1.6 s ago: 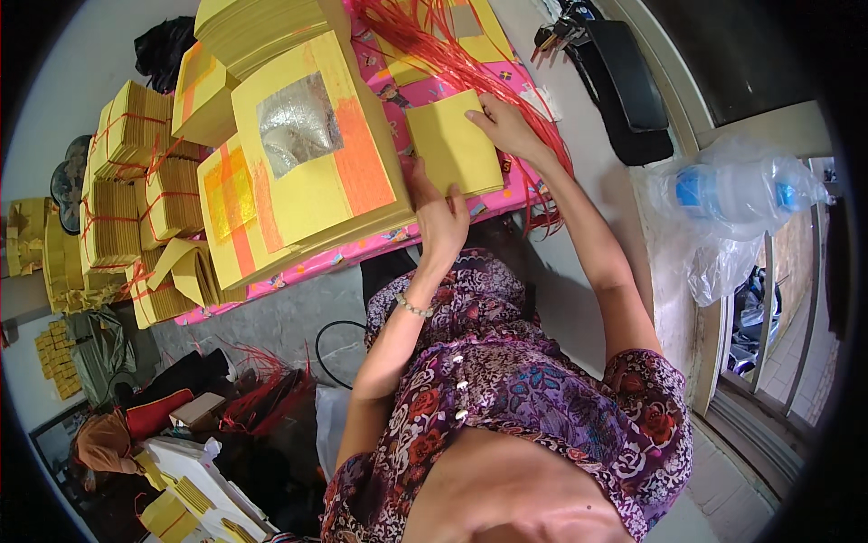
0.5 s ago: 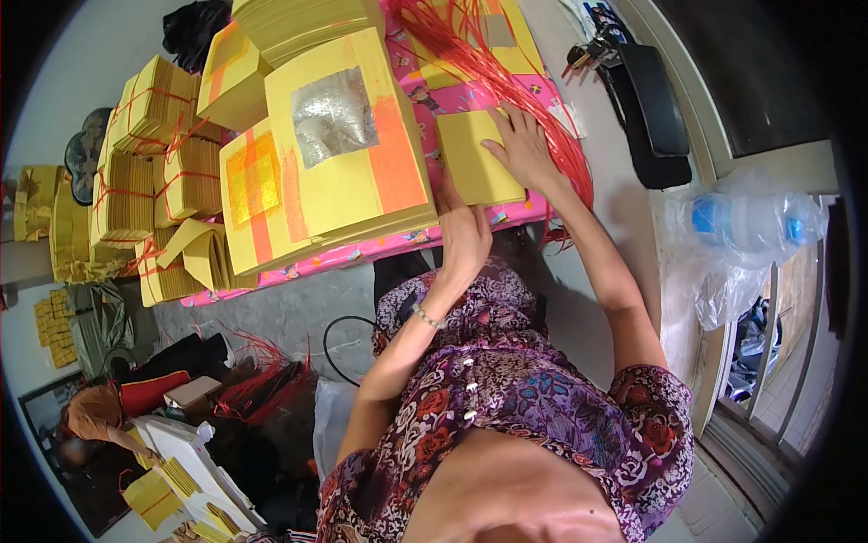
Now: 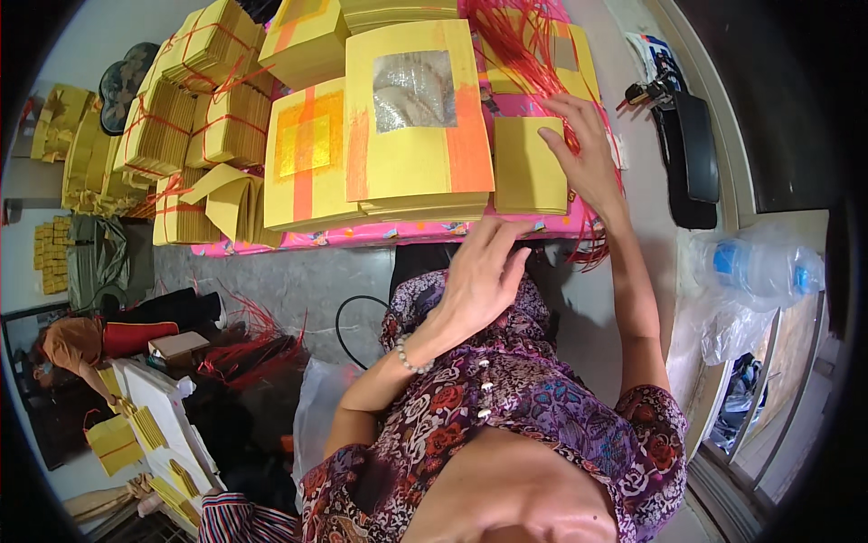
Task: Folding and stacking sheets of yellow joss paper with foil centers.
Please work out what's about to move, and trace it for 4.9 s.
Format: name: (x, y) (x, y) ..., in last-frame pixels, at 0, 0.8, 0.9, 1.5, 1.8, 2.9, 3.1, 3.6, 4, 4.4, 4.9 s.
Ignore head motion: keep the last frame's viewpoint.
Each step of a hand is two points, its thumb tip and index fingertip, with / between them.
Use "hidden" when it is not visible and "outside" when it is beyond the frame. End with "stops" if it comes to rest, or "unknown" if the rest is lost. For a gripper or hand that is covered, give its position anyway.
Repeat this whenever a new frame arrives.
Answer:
yellow joss paper sheets with silver foil: (416, 111) (417, 103) (416, 103) (415, 99) (419, 96) (449, 133) (453, 126) (452, 91) (450, 73) (481, 68) (535, 110)
left hand: (522, 252)/(524, 224) (442, 191)/(446, 173) (441, 188)/(446, 173) (438, 178)/(442, 170) (434, 180)/(435, 132) (432, 208)/(440, 140) (426, 183)/(441, 145) (428, 132)/(424, 124) (444, 125)/(438, 108) (421, 119)/(355, 73) (530, 147)/(497, 85)
right hand: (542, 136)/(549, 104) (490, 177)/(494, 169) (489, 174)/(492, 168) (489, 166)/(490, 163) (487, 161)/(495, 151) (512, 157)/(493, 131) (518, 154)/(496, 131) (496, 133)/(507, 96) (481, 116)/(496, 61) (504, 121)/(529, 45) (546, 137)/(566, 74)

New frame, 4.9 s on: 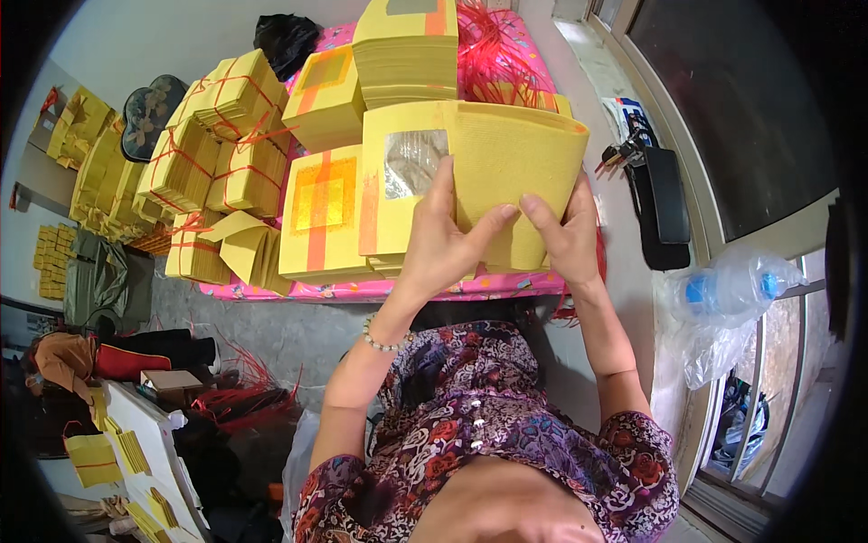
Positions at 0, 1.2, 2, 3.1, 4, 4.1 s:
yellow joss paper sheets with silver foil: (517, 176) (554, 230) (549, 238) (539, 257) (527, 264) (528, 264)
left hand: (510, 208)/(484, 157) (544, 231)/(537, 198) (541, 224)/(542, 209) (532, 253)/(525, 226) (519, 254)/(517, 235) (519, 253)/(517, 234)
right hand: (523, 199)/(540, 144) (564, 230)/(571, 199) (566, 219)/(556, 209) (569, 230)/(566, 217) (550, 258)/(541, 255) (550, 260)/(541, 258)

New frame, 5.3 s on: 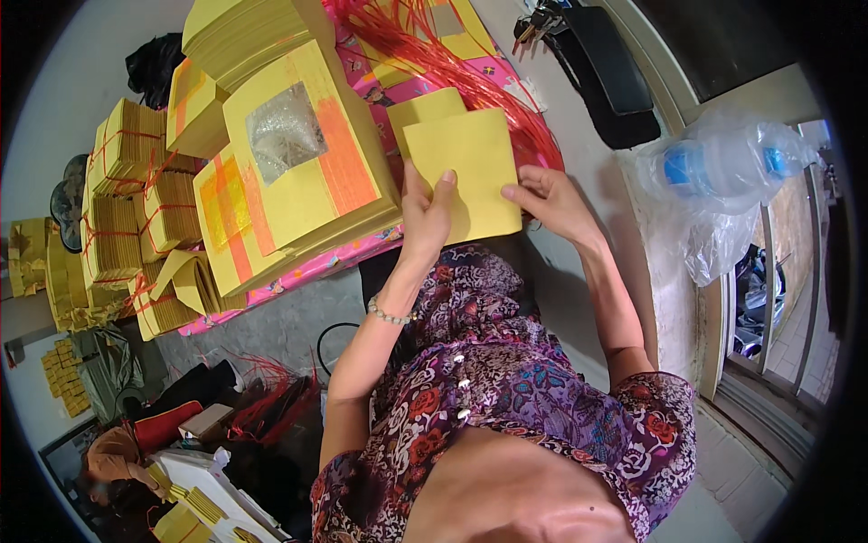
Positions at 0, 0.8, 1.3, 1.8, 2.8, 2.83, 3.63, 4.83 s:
yellow joss paper sheets with silver foil: (465, 176) (477, 218) (465, 194) (462, 111) (446, 141) (445, 141) (443, 141) (439, 189)
left hand: (449, 169)/(435, 149) (462, 210)/(453, 187) (451, 188)/(442, 168) (463, 206)/(435, 181) (471, 238)/(457, 191) (471, 238)/(457, 191) (469, 217)/(458, 175) (472, 234)/(468, 199)
right hand: (502, 194)/(498, 192) (513, 166)/(508, 176) (505, 208)/(508, 217) (494, 115)/(487, 113) (470, 144)/(474, 140) (470, 144)/(475, 141) (469, 147)/(480, 133) (403, 134)/(385, 103)

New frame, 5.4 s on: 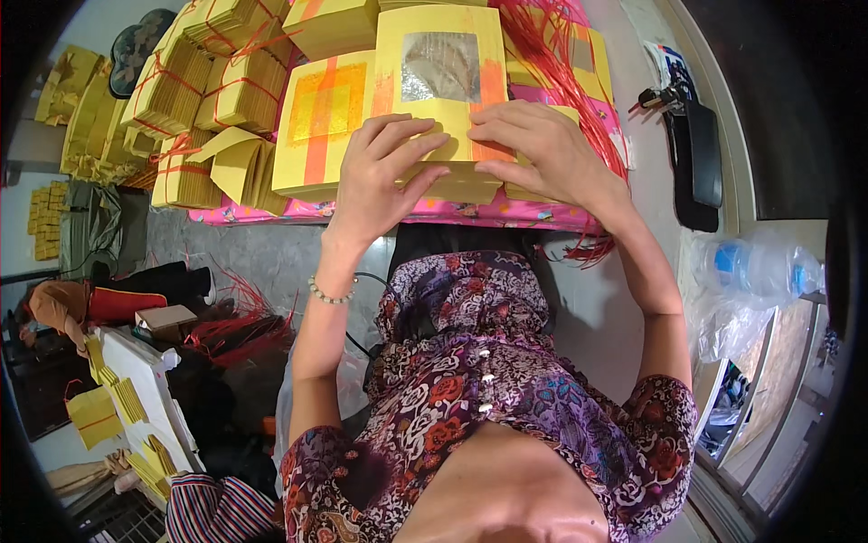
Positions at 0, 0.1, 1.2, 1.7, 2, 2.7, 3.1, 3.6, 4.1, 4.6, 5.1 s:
yellow joss paper sheets with silver foil: (439, 84) (440, 82) (439, 80) (441, 73) (443, 72) (463, 106) (462, 109) (428, 37) (498, 72) (516, 97) (525, 114)
left hand: (439, 167)/(442, 140) (442, 167)/(446, 142) (439, 151)/(445, 142) (446, 155)/(450, 113) (412, 133)/(453, 96) (416, 195)/(449, 103) (429, 146)/(444, 124) (420, 82)/(426, 93) (457, 106)/(437, 84) (487, 97)/(475, 59) (507, 104)/(498, 65)
right hand: (490, 167)/(485, 132) (491, 167)/(487, 133) (501, 143)/(507, 139) (499, 133)/(509, 121) (508, 138)/(502, 110) (514, 130)/(488, 106) (511, 144)/(495, 122) (520, 111)/(541, 78) (509, 101)/(522, 61) (524, 123)/(532, 71) (545, 125)/(552, 74)

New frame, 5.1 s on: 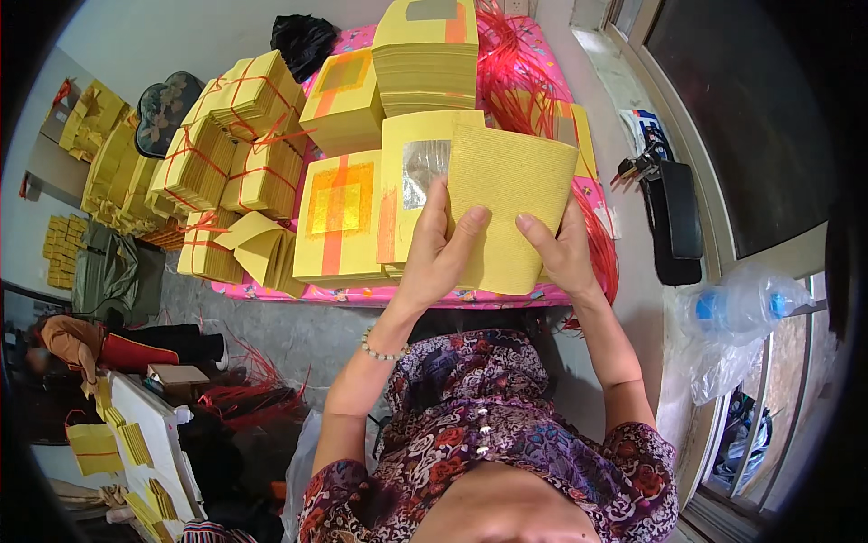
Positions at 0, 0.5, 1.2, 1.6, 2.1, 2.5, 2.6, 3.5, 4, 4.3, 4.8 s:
yellow joss paper sheets with silver foil: (506, 208) (510, 212) (512, 203) (529, 210) (549, 229) (556, 245) (556, 248) (552, 275) (544, 279) (546, 276) (549, 264)
left hand: (484, 207)/(477, 171) (492, 211)/(483, 170) (498, 188)/(495, 167) (512, 205)/(499, 167) (528, 228)/(520, 191) (540, 239)/(537, 213) (541, 241)/(538, 217) (540, 262)/(541, 243) (536, 269)/(536, 247) (538, 263)/(539, 242) (537, 252)/(537, 231)
right hand: (519, 220)/(525, 170) (523, 221)/(525, 173) (526, 196)/(521, 170) (541, 218)/(541, 178) (557, 243)/(560, 199) (580, 229)/(573, 204) (581, 230)/(573, 207) (580, 262)/(572, 251) (573, 288)/(564, 280) (570, 293)/(561, 289) (571, 294)/(564, 296)

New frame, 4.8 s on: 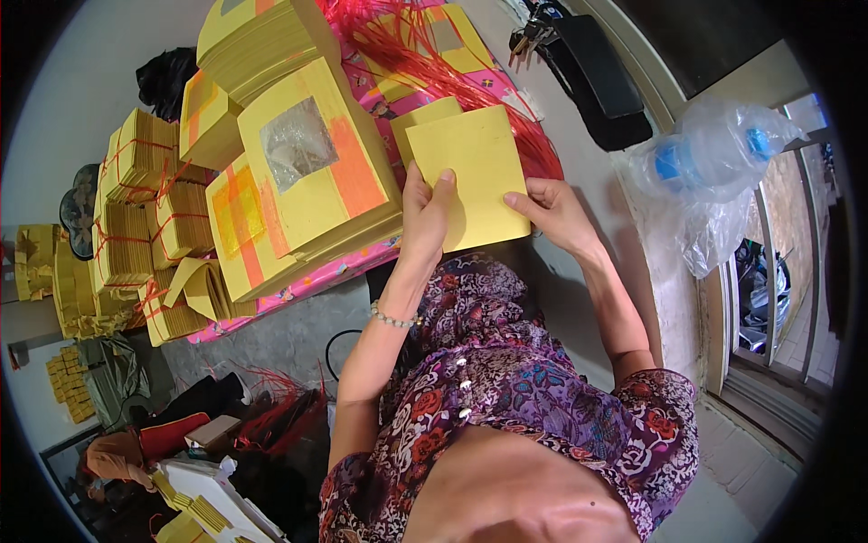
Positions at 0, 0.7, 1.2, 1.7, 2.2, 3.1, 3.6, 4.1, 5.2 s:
yellow joss paper sheets with silver foil: (469, 178) (477, 200) (462, 193) (440, 130) (435, 146) (440, 145) (409, 142) stops
left hand: (449, 170)/(442, 148) (461, 200)/(458, 180) (451, 193)/(446, 171) (446, 184)/(416, 160) (450, 206)/(420, 173) (475, 215)/(456, 173) (478, 222)/(465, 176) (479, 222)/(474, 177) (343, 235)/(329, 212)
right hand: (507, 201)/(502, 204) (517, 162)/(510, 171) (510, 198)/(509, 207) (480, 139)/(477, 142) (463, 150)/(469, 146) (466, 153)/(476, 147) (455, 136)/(455, 98) (456, 139)/(456, 102) (394, 205)/(388, 181)

